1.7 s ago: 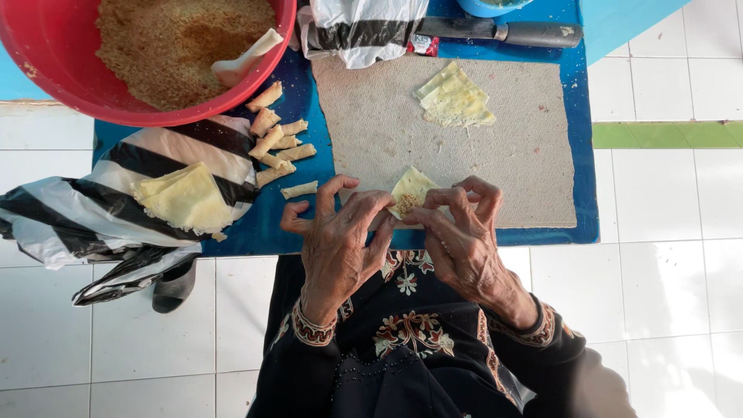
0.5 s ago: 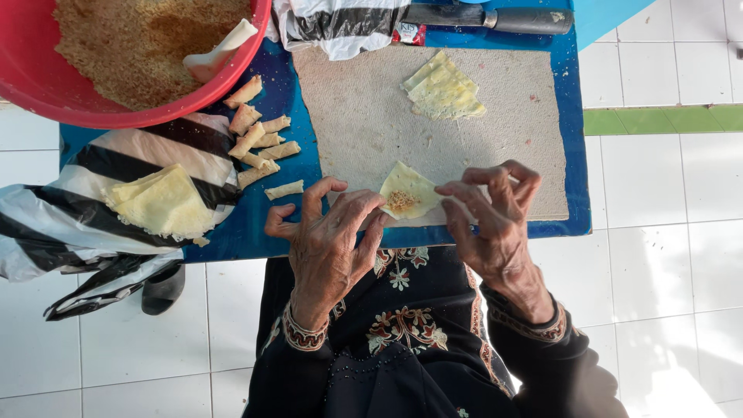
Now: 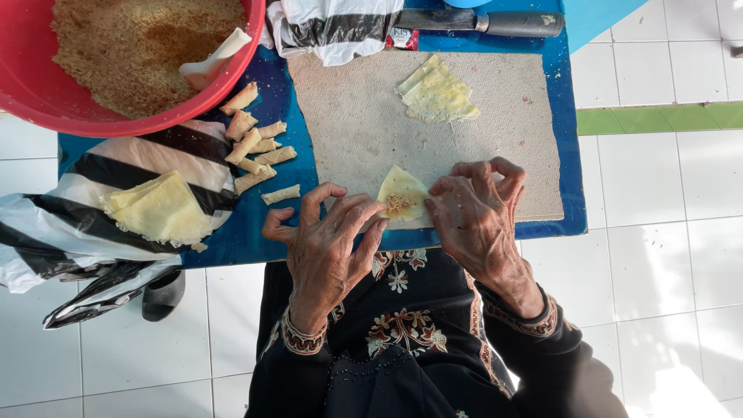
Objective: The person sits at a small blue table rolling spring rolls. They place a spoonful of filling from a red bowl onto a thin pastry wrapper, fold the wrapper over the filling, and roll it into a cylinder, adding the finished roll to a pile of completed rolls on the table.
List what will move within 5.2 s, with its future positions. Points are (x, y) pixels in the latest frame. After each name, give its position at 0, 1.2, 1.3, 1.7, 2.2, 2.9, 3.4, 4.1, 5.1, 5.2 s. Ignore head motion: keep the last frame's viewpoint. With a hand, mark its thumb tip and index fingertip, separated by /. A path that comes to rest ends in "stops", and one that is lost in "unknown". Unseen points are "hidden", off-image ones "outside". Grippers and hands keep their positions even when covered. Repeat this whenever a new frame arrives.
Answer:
pastry wrapper with filling (spring roll): (402, 196) (398, 193) (399, 192) (399, 192) (398, 190) (398, 187) (396, 177) stops
left hand: (384, 223)/(378, 205) (391, 217)/(384, 196) (390, 221)/(388, 199) (390, 222)/(392, 208) (385, 223)/(391, 207) (391, 223)/(388, 203) (389, 202)/(391, 188) (385, 208)/(389, 191) (380, 203)/(384, 191) (381, 200)/(385, 187)
right hand: (431, 203)/(436, 187) (415, 215)/(420, 191) (414, 213)/(421, 193) (413, 213)/(419, 196) (408, 224)/(407, 205) (397, 226)/(402, 194) (404, 203)/(404, 188) (404, 208)/(401, 184) stops

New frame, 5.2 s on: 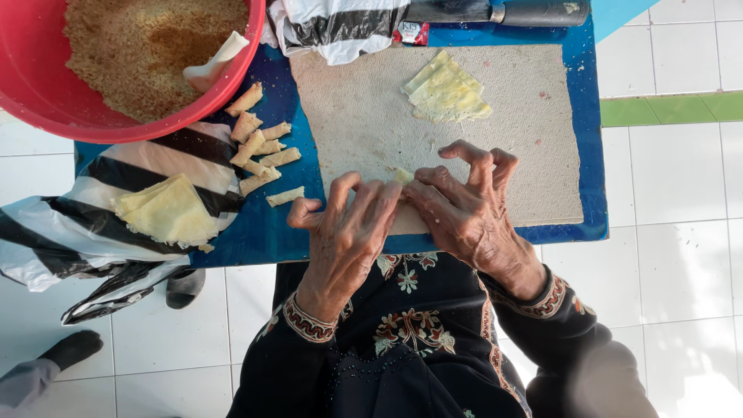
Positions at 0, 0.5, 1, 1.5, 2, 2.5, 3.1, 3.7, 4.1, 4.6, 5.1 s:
pastry wrapper with filling (spring roll): (402, 178) (401, 180) (402, 179) (396, 167) (400, 160) (405, 177) (400, 170) (396, 167) (390, 163) (395, 167) (395, 168)
left hand: (388, 201)/(392, 188) (380, 201)/(389, 187) (372, 190)/(383, 169) (388, 182)/(382, 158) (384, 166)/(388, 146) (412, 192)/(407, 165) (400, 179)/(393, 161) (394, 175)/(386, 159) (387, 173)/(375, 156) (393, 177)/(379, 161) (393, 178)/(380, 162)
right hand: (409, 204)/(408, 184) (413, 197)/(406, 180) (414, 194)/(406, 171) (407, 197)/(399, 151) (417, 175)/(404, 152) (410, 191)/(417, 166) (412, 184)/(411, 155) (453, 141)/(451, 115) (510, 19)/outside (515, 22)/outside (490, 33)/(493, 1)

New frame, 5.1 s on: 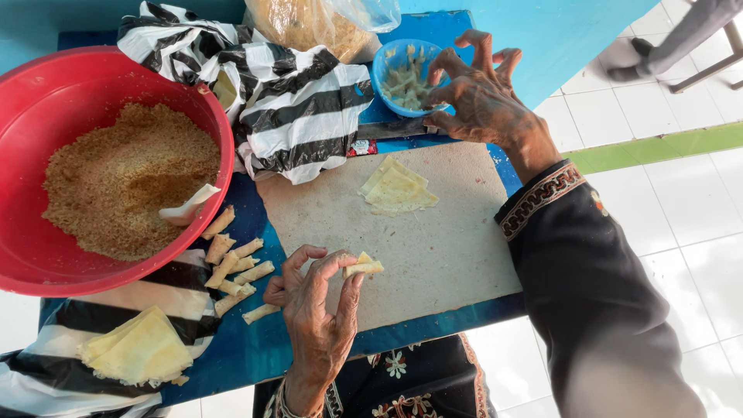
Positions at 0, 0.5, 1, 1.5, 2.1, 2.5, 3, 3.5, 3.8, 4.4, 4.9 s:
pastry wrapper with filling (spring roll): (365, 267) (364, 267) (364, 268) (365, 268) (360, 266) (359, 262) (368, 299) (377, 315) (373, 320) (385, 335) (391, 336)
left hand: (364, 275)/(350, 264) (365, 276)/(350, 263) (366, 276)/(351, 263) (366, 277)/(353, 264) (358, 273)/(346, 263) (352, 272)/(341, 259) (367, 303)/(355, 289) (374, 321)/(364, 305) (377, 327)/(364, 312) (393, 338)/(378, 323) (397, 336)/(380, 323)
right hand: (430, 135)/(428, 111) (426, 137)/(425, 112) (434, 139)/(431, 109) (432, 140)/(425, 108) (421, 136)/(424, 115) (421, 167)/(428, 139) (392, 331)/(385, 307) (393, 333)/(396, 316) (395, 336)/(392, 330) (400, 351)/(420, 340) (401, 352)/(418, 344)

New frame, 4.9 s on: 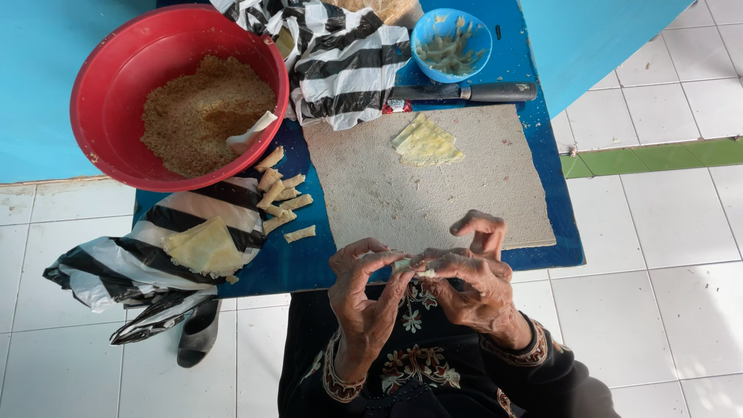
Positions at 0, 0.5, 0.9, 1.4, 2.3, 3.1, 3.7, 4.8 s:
pastry wrapper with filling (spring roll): (407, 266) (409, 266) (396, 260) (401, 271) (389, 275) hidden hidden (270, 195)
left hand: (413, 270)/(399, 256) (412, 274)/(397, 258) (389, 267)/(382, 251) (395, 282)/(383, 269) (392, 283)/(374, 266) (288, 212)/(257, 192) (306, 220)/(264, 197) (311, 229)/(272, 205)
right hand: (415, 281)/(430, 269) (414, 282)/(436, 268) (407, 284)/(419, 280) (402, 291)/(418, 257) (412, 282)/(428, 258) (407, 236)/(401, 208) (450, 77)/(450, 59) (446, 152)/(443, 131)

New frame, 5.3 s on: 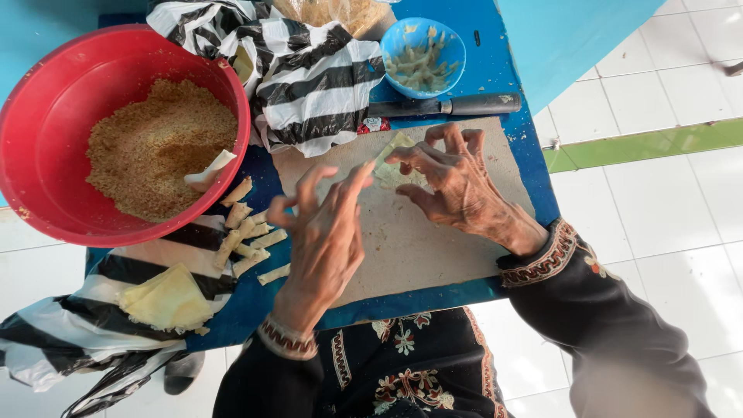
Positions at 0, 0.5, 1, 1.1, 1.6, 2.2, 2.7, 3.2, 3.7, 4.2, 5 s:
thin yellow pastry wrapper: (395, 163) (389, 162) (399, 156) (404, 150) (444, 148) (376, 270) (384, 266) (380, 267) (377, 266) (384, 266) (384, 266)
white plastic spoon: (210, 171) (210, 171) (210, 171) (210, 171) (210, 171) (210, 171) (210, 171) (210, 171) (210, 171) (210, 171) (179, 164)
left hand: (356, 214)/(364, 166) (368, 198)/(377, 149) (371, 195)/(378, 149) (370, 198)/(378, 151) (374, 195)/(374, 150) (378, 294)/(357, 259) (365, 292)/(353, 271) (370, 290)/(356, 278) (370, 290)/(356, 279) (375, 292)/(358, 284) (376, 287)/(365, 280)
right hand: (406, 193)/(392, 155) (404, 178)/(390, 147) (410, 171)/(399, 140) (419, 160)/(413, 129) (449, 158)/(452, 117) (400, 285)/(388, 247) (418, 266)/(397, 246) (409, 258)/(389, 252) (405, 268)/(384, 262) (353, 229)/(332, 207) (215, 158)/(187, 142)

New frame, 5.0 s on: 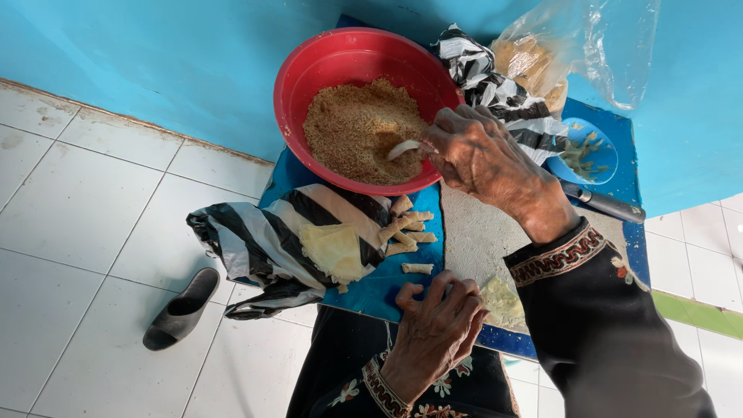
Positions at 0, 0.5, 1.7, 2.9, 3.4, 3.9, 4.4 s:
white plastic spoon: (406, 147) (403, 149) (513, 302) (506, 303) (509, 305) (504, 220) (382, 170)
left hand: (484, 318)/(476, 307) (482, 319)/(475, 305) (472, 309)/(468, 289) stops
right hand: (431, 155)/(426, 135) (439, 136)/(449, 155) (552, 306)/(552, 303) (543, 323)/(544, 310) (549, 330)/(554, 318) (557, 258)/(550, 242) (445, 211)/(439, 174)

